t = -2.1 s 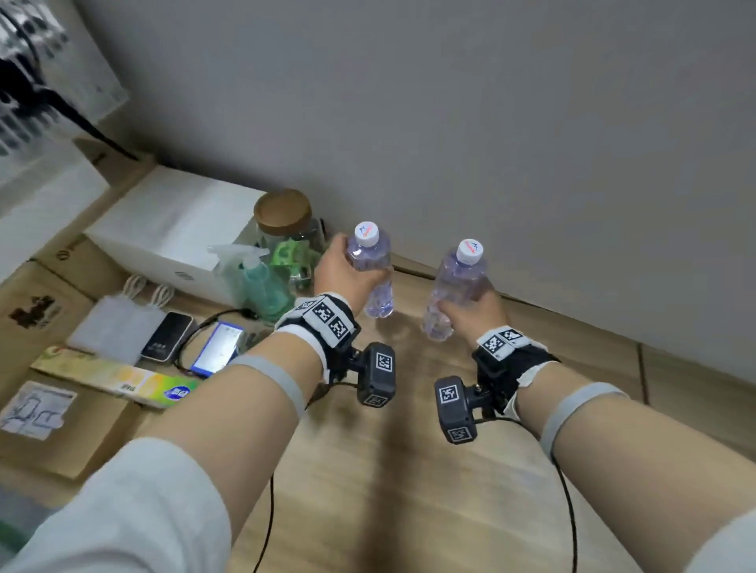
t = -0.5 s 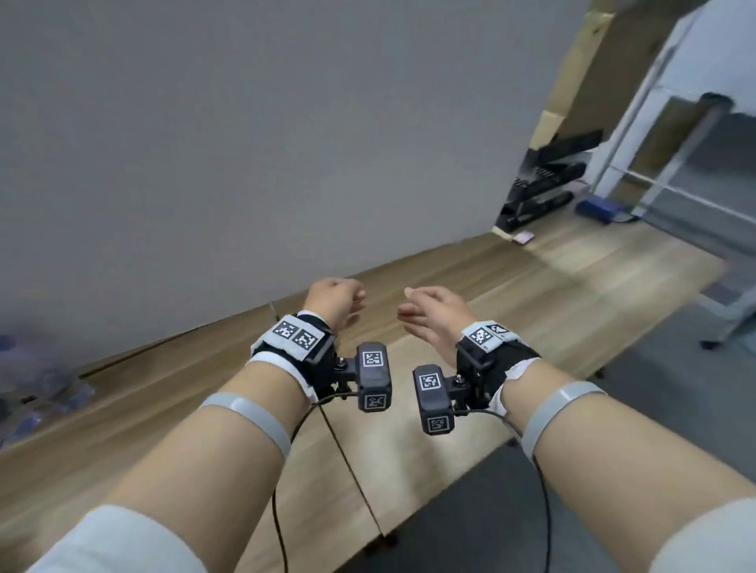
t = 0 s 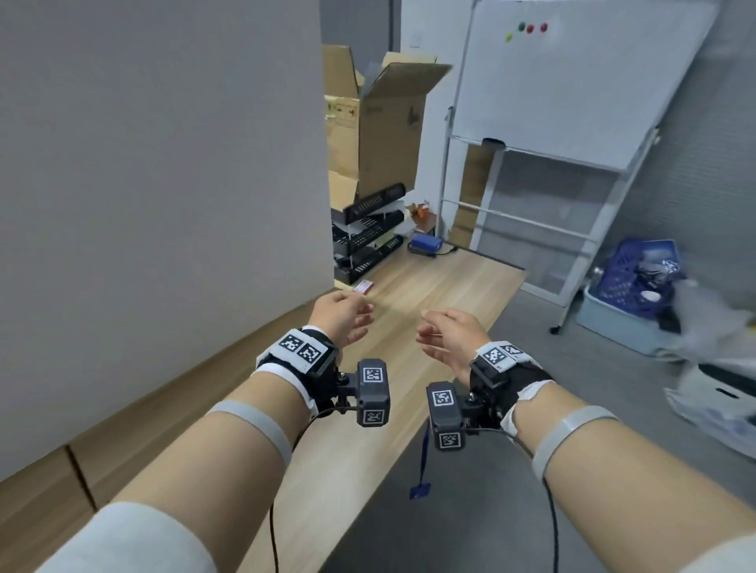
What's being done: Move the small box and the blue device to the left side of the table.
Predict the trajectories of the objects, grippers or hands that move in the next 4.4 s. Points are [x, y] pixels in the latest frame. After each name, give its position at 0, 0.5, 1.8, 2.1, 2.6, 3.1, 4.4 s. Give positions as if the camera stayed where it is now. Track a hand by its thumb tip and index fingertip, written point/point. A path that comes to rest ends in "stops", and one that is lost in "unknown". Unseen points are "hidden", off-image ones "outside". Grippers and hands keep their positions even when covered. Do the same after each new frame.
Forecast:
small red and white box: [363, 287] [363, 287] [363, 287] [360, 287] [365, 286] [367, 297] outside
blue device with black cable: [425, 243] [425, 243] [417, 243] [414, 250] [409, 258] [383, 270] outside
left hand: [362, 303]/[367, 303] [384, 264]/[388, 262] [374, 284]/[354, 283] [366, 289]/[349, 290] [373, 288]/[362, 289] [375, 295]/[374, 298] outside
right hand: [422, 313]/[422, 319] [443, 259]/[442, 261] [420, 257]/[425, 239] [414, 258]/[426, 246] [411, 266]/[417, 266] [393, 271]/[391, 281] outside

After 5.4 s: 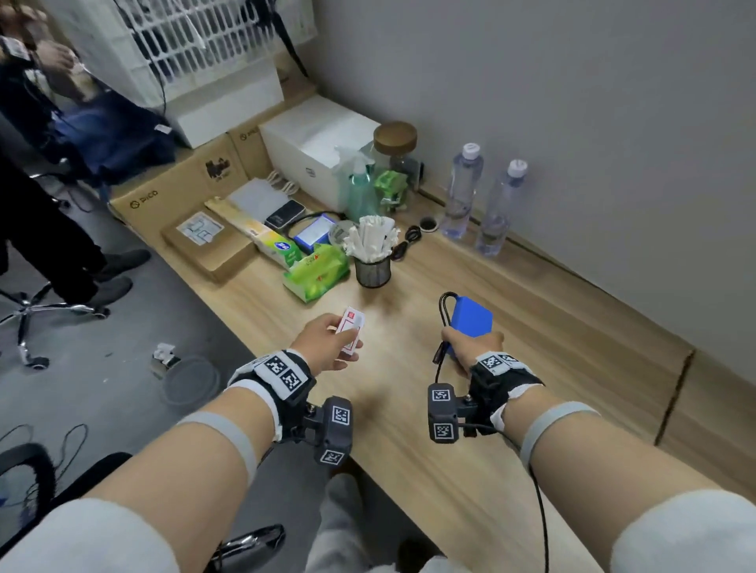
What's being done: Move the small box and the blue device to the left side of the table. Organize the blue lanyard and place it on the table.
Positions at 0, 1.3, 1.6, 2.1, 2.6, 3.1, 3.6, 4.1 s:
small red and white box: [350, 327] [349, 293] [350, 291] [350, 291] hidden hidden hidden hidden
blue device with black cable: [470, 319] [437, 257] stops
left hand: [355, 329]/[353, 328] [356, 291]/[350, 310] [362, 298]/[360, 305] [561, 404]/[558, 407] outside outside outside outside
right hand: [448, 337]/[481, 341] [435, 278]/[437, 279] [445, 292]/[443, 295] [663, 445]/[654, 443] outside outside outside outside

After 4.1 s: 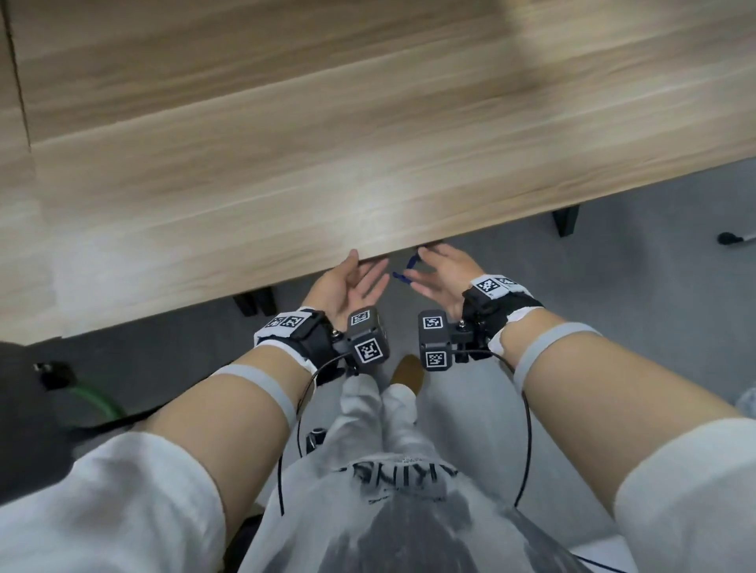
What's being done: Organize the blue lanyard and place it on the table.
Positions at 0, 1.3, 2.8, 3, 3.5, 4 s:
blue lanyard with card holder: [408, 268] [517, 271] outside outside outside outside
left hand: [358, 254]/[377, 261] [515, 288]/[501, 311] outside outside outside outside
right hand: [421, 253]/[418, 251] [668, 254]/[656, 252] outside outside outside outside

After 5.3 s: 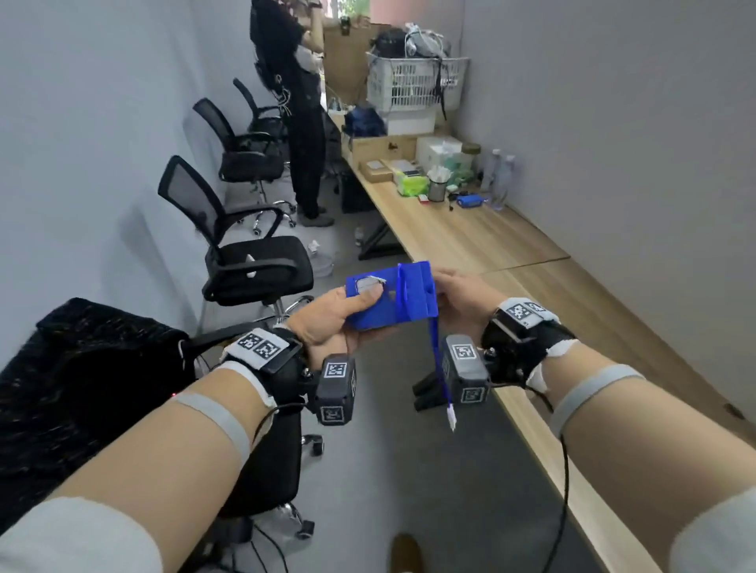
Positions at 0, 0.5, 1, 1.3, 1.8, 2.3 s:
blue lanyard with card holder: [392, 295] [365, 141] [395, 147] [413, 148] [420, 169] [419, 173]
left hand: [377, 294]/[397, 290] [359, 134]/[364, 136] [389, 139]/[399, 142] [408, 145]/[415, 143] [416, 168]/[422, 165] [412, 179]/[423, 172]
right hand: [407, 273]/[411, 291] [376, 163]/[381, 180] [401, 131]/[404, 142] [420, 167]/[420, 163] [422, 182]/[417, 180] [421, 173]/[417, 172]

